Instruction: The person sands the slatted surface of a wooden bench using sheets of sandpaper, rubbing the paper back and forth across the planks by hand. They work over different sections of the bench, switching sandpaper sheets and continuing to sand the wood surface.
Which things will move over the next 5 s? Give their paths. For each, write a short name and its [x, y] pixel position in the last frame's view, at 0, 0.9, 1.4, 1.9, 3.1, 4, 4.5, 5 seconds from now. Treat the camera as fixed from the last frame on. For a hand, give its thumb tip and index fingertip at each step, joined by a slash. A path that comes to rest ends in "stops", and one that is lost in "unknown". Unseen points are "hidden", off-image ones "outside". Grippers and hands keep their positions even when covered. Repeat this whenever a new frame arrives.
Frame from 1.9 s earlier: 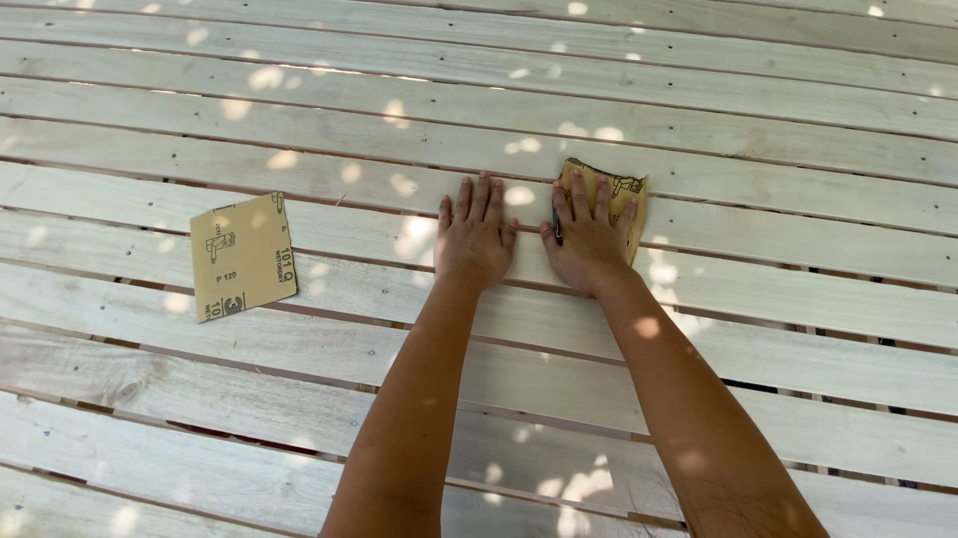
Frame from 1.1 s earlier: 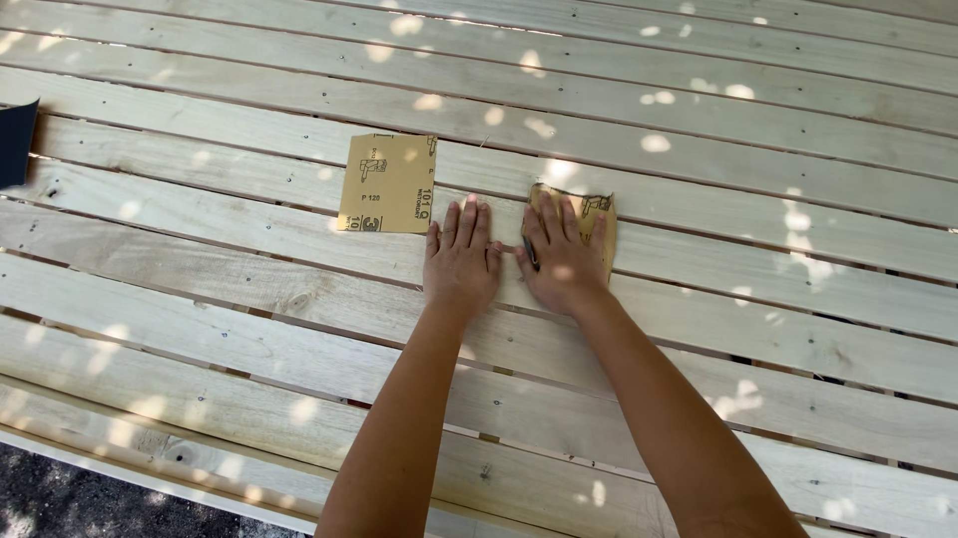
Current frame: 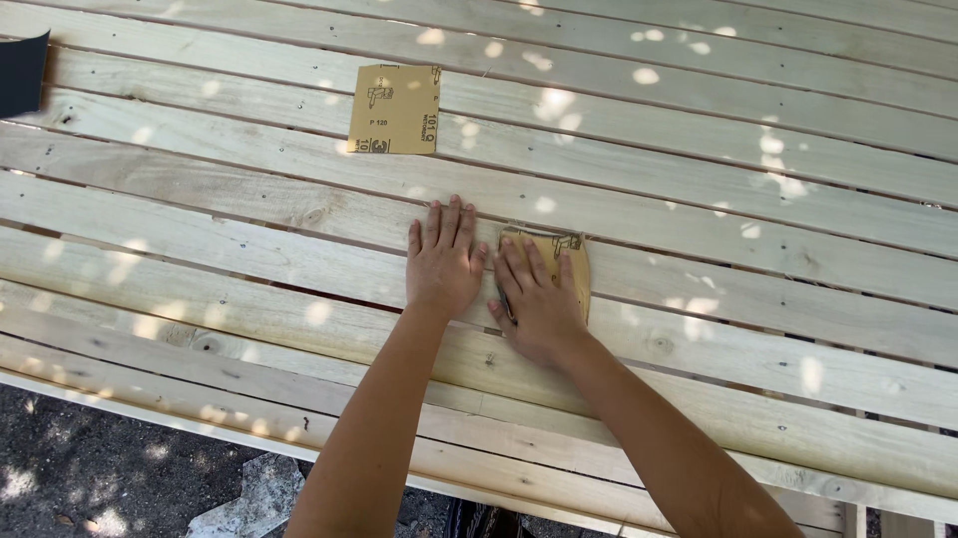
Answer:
folded tan sandpaper sheet: [545, 276] [542, 319] [459, 346] [449, 344] [593, 364] [471, 333] [433, 334] [557, 360]
left hand: [481, 244]/[467, 205] [452, 273]/[452, 254] [389, 292]/[380, 270] [402, 290]/[396, 277] [405, 295]/[397, 276] [361, 277]/[356, 250] [357, 281]/[344, 250] [302, 254]/[290, 232]
right hand: [492, 301]/[498, 252] [508, 343]/[501, 312] [413, 357]/[432, 337] [403, 354]/[426, 339] [548, 376]/[581, 348] [435, 348]/[445, 307] [375, 341]/[396, 300] [493, 332]/[536, 301]

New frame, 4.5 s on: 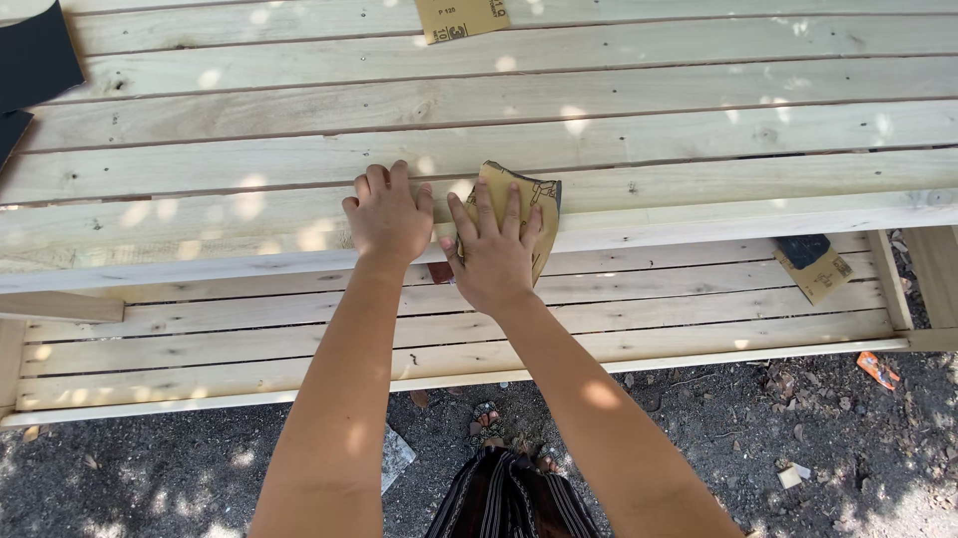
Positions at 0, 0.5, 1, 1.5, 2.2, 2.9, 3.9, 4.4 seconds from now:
folded tan sandpaper sheet: [512, 220] [637, 200] [618, 194] [460, 224] [621, 220] [594, 225] [602, 236] [600, 233]
left hand: [423, 193]/[398, 170] [363, 181]/[341, 166] [374, 183]/[358, 169] [387, 196]/[374, 181] [394, 198]/[380, 187] [390, 197]/[375, 186] stops
right hand: [460, 241]/[466, 200] [572, 195]/[598, 160] [569, 195]/[582, 167] [421, 234]/[442, 193] [579, 213]/[617, 193] [554, 221]/[607, 207] [563, 259]/[577, 196] [555, 249]/[580, 192]

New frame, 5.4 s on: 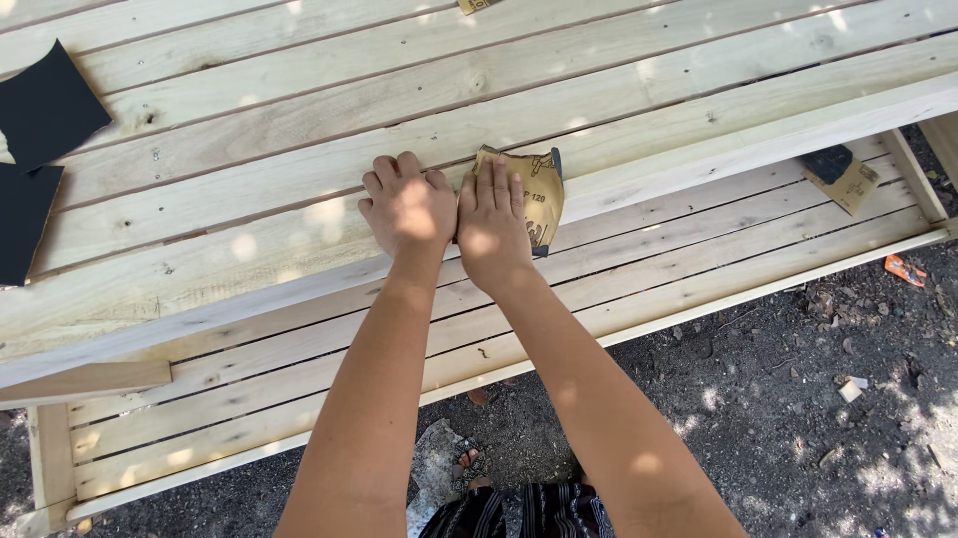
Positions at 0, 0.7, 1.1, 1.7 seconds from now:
folded tan sandpaper sheet: [518, 199] [531, 195] [571, 190] [678, 174]
right hand: [474, 223]/[472, 172] [503, 228]/[497, 180] [536, 202]/[549, 155] [631, 193]/[667, 134]

